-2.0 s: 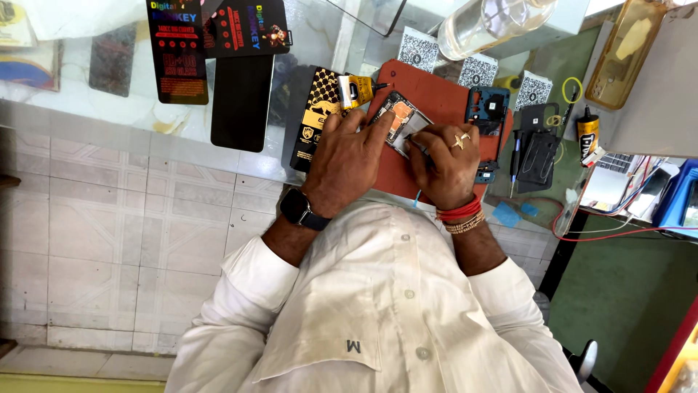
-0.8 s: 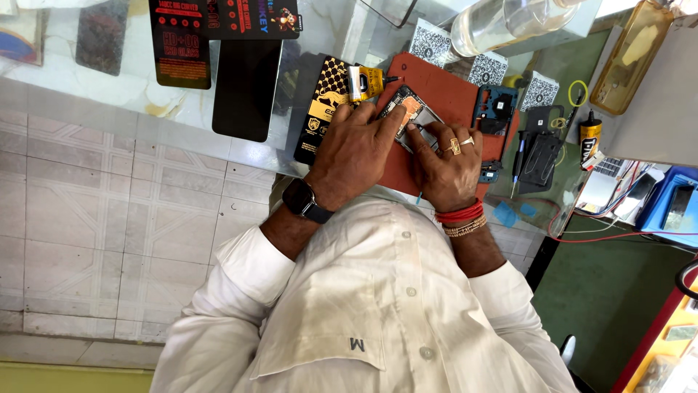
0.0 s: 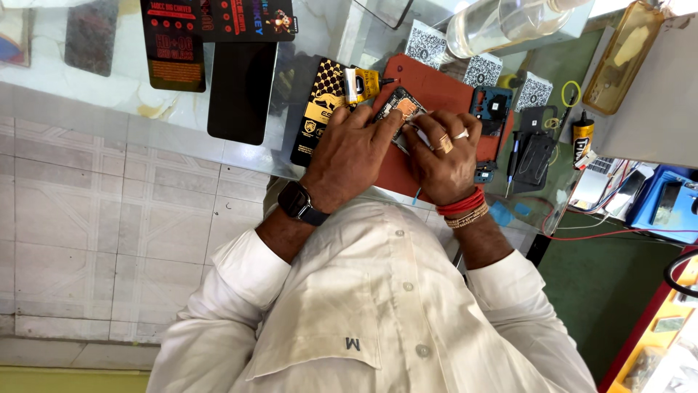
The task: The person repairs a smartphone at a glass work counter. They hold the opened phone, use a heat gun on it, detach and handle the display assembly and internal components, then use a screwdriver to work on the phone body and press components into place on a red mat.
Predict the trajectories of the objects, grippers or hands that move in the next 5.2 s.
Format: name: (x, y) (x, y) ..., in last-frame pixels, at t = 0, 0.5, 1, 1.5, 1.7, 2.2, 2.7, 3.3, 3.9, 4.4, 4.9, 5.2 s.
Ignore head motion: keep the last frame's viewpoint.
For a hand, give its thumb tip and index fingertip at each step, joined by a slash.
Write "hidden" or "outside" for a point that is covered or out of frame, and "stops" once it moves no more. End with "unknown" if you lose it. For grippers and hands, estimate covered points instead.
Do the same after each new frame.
opened phone body: (410, 121) (409, 122) (412, 121) (431, 146) (431, 145) (430, 147) (426, 142) (422, 133) (421, 132) (429, 139) stops
left hand: (386, 135)/(397, 109) (387, 135)/(398, 108) (388, 136)/(400, 115) (415, 139)/(422, 132) (419, 140)/(419, 136) (417, 131)/(417, 127) (420, 132)/(416, 126) (412, 176)/(417, 146) (420, 184)/(412, 147) (419, 188)/(413, 163) (417, 180)/(424, 142) (415, 176)/(422, 140)
right hand: (409, 141)/(404, 127) (415, 140)/(407, 127) (411, 149)/(405, 132) (452, 174)/(450, 165) (444, 174)/(439, 162) (445, 168)/(434, 155) (440, 156)/(422, 140) (441, 150)/(417, 135) (432, 152)/(413, 130) (508, 155)/(509, 120) (510, 167)/(545, 163) (524, 164)/(554, 163)

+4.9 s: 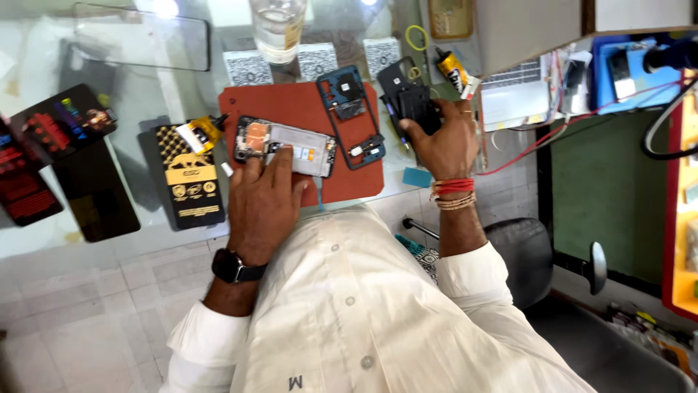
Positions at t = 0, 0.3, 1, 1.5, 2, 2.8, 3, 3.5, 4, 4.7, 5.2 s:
black phone battery: (417, 109) (426, 104) (323, 160) (328, 182) (312, 211) (246, 212) (241, 210) (241, 212) (263, 186) (321, 131) (304, 138)
left hand: (306, 184)/(289, 147) (301, 181)/(287, 147) (317, 160)/(330, 162) (315, 195)/(306, 194) (301, 216)/(293, 206) (237, 218)/(232, 208) (231, 216)/(225, 207) (231, 217)/(226, 209) (249, 195)/(241, 188) (263, 183)/(241, 161) (253, 167)/(241, 122)
right hand: (407, 124)/(436, 104) (421, 114)/(445, 99) (326, 193)/(336, 163) (341, 183)/(340, 168) (339, 146)/(340, 140) (318, 141)/(325, 144) (316, 143)/(322, 144) (318, 140)/(325, 138) (427, 125)/(433, 118) (340, 130)/(334, 118) (319, 133)/(314, 124)

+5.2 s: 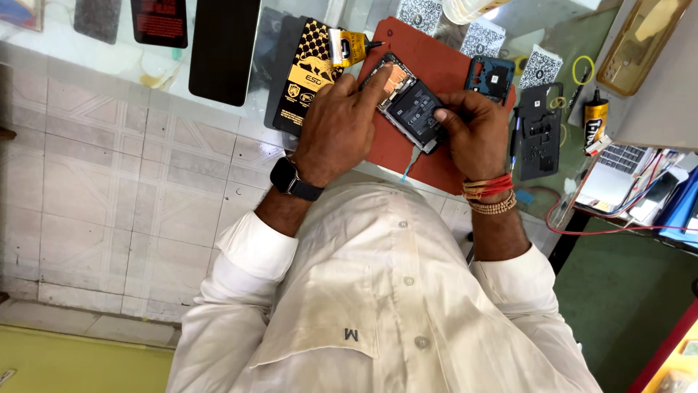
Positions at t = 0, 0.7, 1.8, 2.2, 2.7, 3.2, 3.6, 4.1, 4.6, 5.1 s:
black phone battery: (418, 110) (414, 113) (410, 106) (406, 110) (401, 107) (402, 111) (405, 113) (411, 107) (414, 116) (416, 117)
small black plastic cover piece: hidden hidden hidden hidden hidden hidden hidden hidden (549, 139) (566, 137)
left hand: (365, 111)/(386, 63) (380, 118)/(387, 75) (389, 131)/(396, 105) (386, 129)/(394, 105) (387, 132)/(393, 105) (389, 140)/(390, 117) (392, 149)/(398, 118) (391, 156)/(403, 124) (390, 166)/(407, 128) (393, 165)/(408, 125)
right hand: (438, 113)/(439, 102) (435, 115)/(438, 103) (424, 105)/(423, 85) (419, 88)/(404, 71) (408, 95)/(400, 69) (404, 104)/(404, 73) (407, 100)/(404, 75) (438, 116)/(432, 86) (524, 137)/(553, 127) (549, 130)/(561, 128)

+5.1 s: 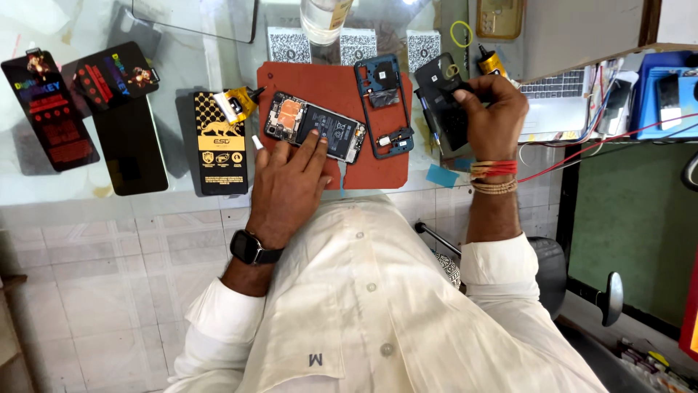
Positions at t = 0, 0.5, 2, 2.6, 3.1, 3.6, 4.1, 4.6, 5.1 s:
small black speaker module: (394, 138) (394, 138) (386, 138) (361, 165) (367, 167) (362, 144) (357, 143) (358, 183) (359, 182)
small black plastic cover piece: (471, 94) (440, 147) hidden (423, 141) stops
left hand: (327, 181)/(322, 142) (268, 150)/(248, 118) (219, 133)/(190, 86) (336, 187)/(337, 156) (347, 190)/(342, 165) (324, 165)/(327, 138) (325, 174)/(335, 147) (339, 176)/(346, 158) (346, 181)/(349, 164)
right hand: (458, 93)/(468, 87) (436, 145)/(443, 135) (406, 144)/(394, 126) (373, 166)/(377, 160) (378, 164)/(383, 156) (371, 138)/(373, 125) (362, 142)/(366, 127) (368, 188)/(374, 193) (369, 184)/(374, 188)

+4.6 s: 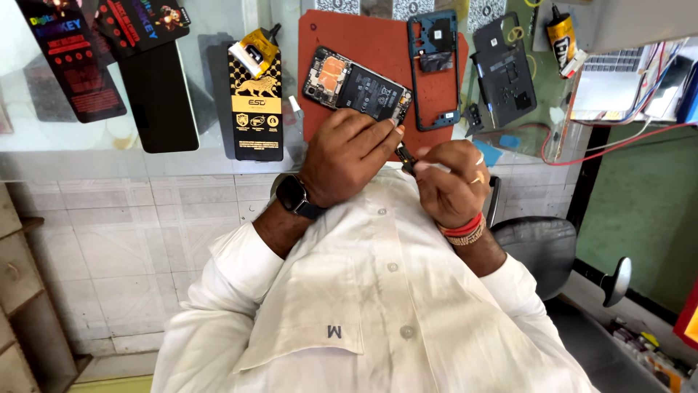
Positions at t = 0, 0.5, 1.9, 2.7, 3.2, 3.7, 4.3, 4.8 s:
small black speaker module: (406, 157) (404, 156) (402, 112) stops
left hand: (388, 148)/(398, 129) (391, 153)/(397, 135) (369, 142)/(390, 124) (376, 145)/(390, 124) (383, 157)/(394, 116) (380, 167)/(396, 118) (385, 168)/(398, 110) (320, 135)/(306, 87)
right hand: (415, 163)/(425, 170) (418, 159)/(423, 164) (410, 104)/(414, 90) (408, 107)/(407, 91) (404, 118)/(407, 91) (422, 124)/(416, 100) (424, 117)/(422, 95) (409, 125)/(459, 90)

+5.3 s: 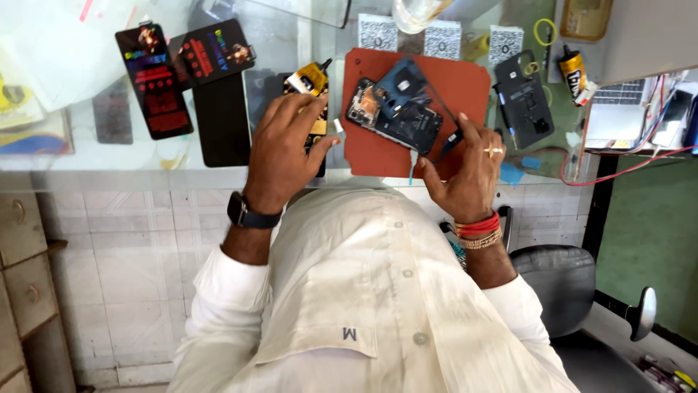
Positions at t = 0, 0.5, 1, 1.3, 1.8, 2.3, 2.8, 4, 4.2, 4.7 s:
teal phone midframe: (419, 107) (395, 115) (395, 116) (395, 115) (396, 117) (402, 120) stops
opened phone body: (394, 116) (394, 116) (394, 119) (394, 119) (392, 120) (398, 123) (402, 128) (396, 122) stops
left hand: (336, 143)/(324, 99) (334, 128)/(339, 68) (351, 122)/(377, 64) (352, 121)/(379, 68) (360, 126)/(383, 85) (377, 132)/(397, 87) (394, 142)/(417, 102) (415, 151)/(448, 101) (404, 145)/(438, 91) (393, 149)/(425, 89)
right hand: (424, 159)/(465, 115) (418, 154)/(444, 99) (420, 154)/(437, 99) (419, 152)/(433, 101) (419, 155)/(431, 107) (424, 156)/(434, 143) (419, 157)/(449, 116) (420, 159)/(452, 110) (409, 155)/(443, 103) (398, 144)/(431, 97)

